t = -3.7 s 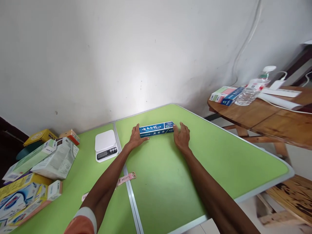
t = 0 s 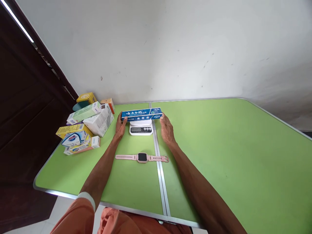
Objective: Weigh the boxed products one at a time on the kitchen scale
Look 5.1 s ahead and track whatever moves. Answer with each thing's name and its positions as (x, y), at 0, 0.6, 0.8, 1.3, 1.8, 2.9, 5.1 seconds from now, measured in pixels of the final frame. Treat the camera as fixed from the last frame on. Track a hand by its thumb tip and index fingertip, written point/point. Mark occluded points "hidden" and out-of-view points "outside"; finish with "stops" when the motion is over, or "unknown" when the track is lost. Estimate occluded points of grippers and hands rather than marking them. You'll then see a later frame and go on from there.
blue toothpaste box: (141, 114) (129, 116) (112, 118) (75, 161) (82, 158) (80, 155) (80, 155)
long pale green and white box: (84, 112) (84, 112) (84, 112) (84, 112) (84, 112) (88, 113) (142, 117)
left hand: (126, 114)/(123, 111) (108, 119)/(106, 113) (87, 126)/(84, 117) (47, 175)/(49, 166) (63, 163)/(64, 158) (81, 120)/(78, 119) (124, 116)/(128, 114)
right hand: (161, 116)/(156, 114) (153, 116)/(149, 113) (138, 118)/(135, 113) (99, 158)/(101, 148) (96, 164)/(100, 152) (93, 111)/(97, 105) (156, 116)/(152, 115)

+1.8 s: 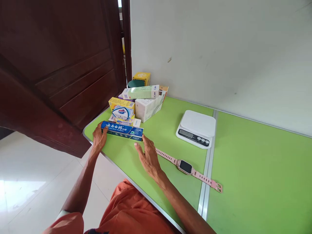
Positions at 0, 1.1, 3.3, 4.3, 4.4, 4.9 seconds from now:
long pale green and white box: (141, 92) (141, 91) (205, 120) (204, 120) (204, 120) (223, 119)
left hand: (106, 126)/(106, 122) (132, 95)/(128, 93) (181, 110)/(182, 109) unknown
right hand: (136, 143)/(138, 133) (148, 90)/(153, 85) (240, 130)/(222, 124) (241, 130)/(227, 123) (246, 132)/(230, 124) (269, 134)/(245, 125)

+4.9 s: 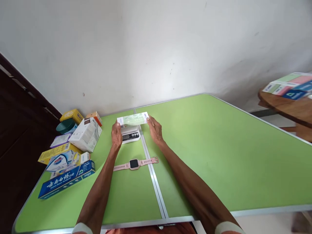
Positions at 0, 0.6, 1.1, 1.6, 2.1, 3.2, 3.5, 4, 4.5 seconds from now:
blue toothpaste box: (67, 179) (67, 179) (67, 179) (67, 179) (67, 179) (84, 173) (116, 134) (128, 123) (129, 124)
long pale green and white box: (133, 120) (178, 117) (177, 111) (174, 107) stops
left hand: (118, 122)/(122, 119) (168, 118)/(163, 115) (167, 110)/(162, 110) (174, 114)/(165, 111) (151, 141)/(148, 130) (56, 193)/(49, 187) (95, 141)/(92, 135) (111, 125)/(110, 123) (108, 128)/(110, 126)
right hand: (148, 117)/(145, 116) (186, 115)/(192, 113) (174, 111)/(189, 107) unknown

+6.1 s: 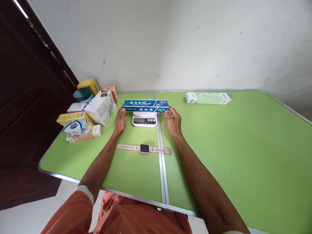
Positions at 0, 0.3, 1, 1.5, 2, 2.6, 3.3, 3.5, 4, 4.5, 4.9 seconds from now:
blue toothpaste box: (146, 106) (146, 106) (144, 104) (184, 100) (204, 110) (209, 105) (212, 101) stops
left hand: (123, 107)/(127, 104) (123, 106)/(128, 104) (127, 101)/(127, 103) (166, 94)/(158, 93) (194, 110)/(182, 107) (193, 107)/(186, 106) unknown
right hand: (164, 109)/(163, 105) (163, 109)/(162, 105) (165, 103)/(161, 103) (221, 99)/(208, 103) (249, 106)/(235, 117) (243, 104)/(241, 104) (222, 108)/(222, 104) (214, 112)/(217, 108) (163, 132)/(162, 127) (116, 136)/(114, 132) (92, 135)/(90, 124)

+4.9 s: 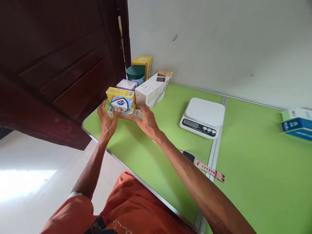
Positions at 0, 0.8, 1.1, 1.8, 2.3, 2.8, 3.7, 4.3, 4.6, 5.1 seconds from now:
white and blue soap box: (120, 104) (163, 103) (215, 106) (212, 106) (212, 107) (212, 107) (212, 107) (212, 107) (212, 107) (214, 106)
left hand: (120, 109)/(107, 101) (159, 114)/(148, 96) (203, 114)/(199, 96) (206, 115)/(197, 100) (191, 102)/(184, 96) (190, 103)/(187, 98) (193, 104)/(187, 98) (196, 106)/(187, 100) (196, 107)/(186, 100) (205, 111)/(192, 93)
right hand: (131, 115)/(132, 103) (161, 113)/(172, 96) (211, 114)/(228, 101) (206, 111)/(220, 102) (240, 114)/(230, 107) (244, 115)/(225, 109) (248, 115)/(225, 111) (246, 115)/(224, 112) (244, 115)/(224, 111) (229, 114)/(231, 105)

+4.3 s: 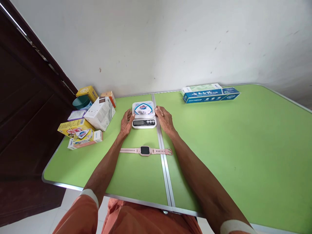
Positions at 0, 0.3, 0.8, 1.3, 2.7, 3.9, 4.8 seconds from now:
white and blue soap box: (143, 109) (143, 109) (144, 108) (144, 107) (234, 100) (199, 108) (199, 108)
small yellow soap box: (82, 135) (82, 135) (82, 135) (82, 135) (82, 135) (82, 135) (88, 138)
left hand: (134, 113)/(131, 109) (135, 113)/(131, 109) (141, 113)/(131, 104) (140, 114)/(138, 104) (221, 109)/(216, 100) (125, 147)/(124, 137) (86, 147)/(77, 138)
right hand: (156, 108)/(153, 109) (156, 108)/(153, 108) (150, 110)/(154, 103) (144, 113)/(144, 103) (230, 107)/(233, 99) (130, 137)/(128, 130) (91, 146)/(95, 133)

